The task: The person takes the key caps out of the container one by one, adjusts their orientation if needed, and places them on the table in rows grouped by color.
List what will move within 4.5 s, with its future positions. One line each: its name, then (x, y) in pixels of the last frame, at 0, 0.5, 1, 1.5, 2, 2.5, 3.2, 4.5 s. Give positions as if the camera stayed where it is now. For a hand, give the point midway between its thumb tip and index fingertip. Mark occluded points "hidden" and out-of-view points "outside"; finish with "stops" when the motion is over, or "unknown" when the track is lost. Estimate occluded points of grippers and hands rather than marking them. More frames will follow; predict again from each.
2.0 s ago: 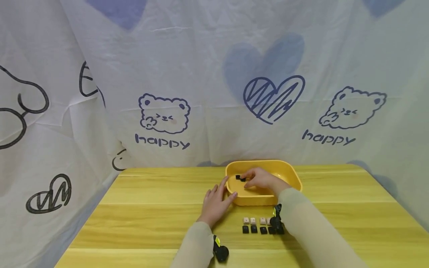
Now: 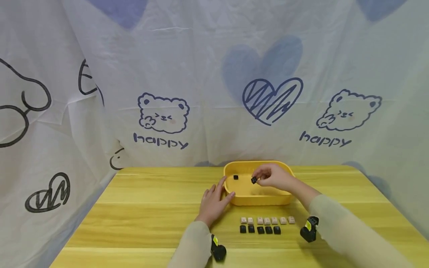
black key cap: (254, 180) (266, 196) (281, 218) (287, 227) stops
right hand: (252, 178) (263, 194) (277, 214) (283, 224) (280, 226) (282, 226) (281, 226) (260, 194)

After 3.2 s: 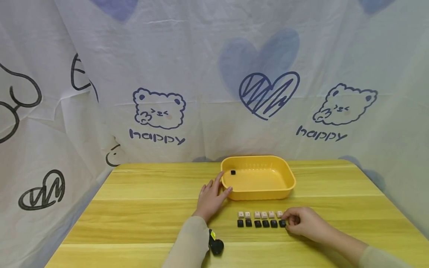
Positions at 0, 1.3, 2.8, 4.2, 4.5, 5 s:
right hand: (278, 220) (257, 189) (233, 169) (229, 174) (230, 175) (233, 174)

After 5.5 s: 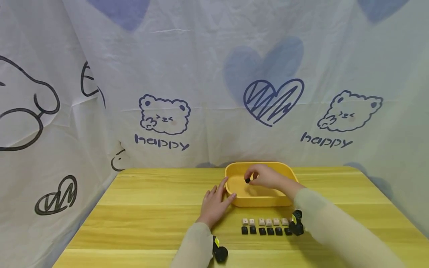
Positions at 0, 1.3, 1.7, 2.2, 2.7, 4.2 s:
black key cap: (247, 180) (278, 204) (290, 213) (297, 221) (300, 227) hidden
right hand: (244, 179) (269, 202) (281, 211) (289, 218) (292, 223) unknown

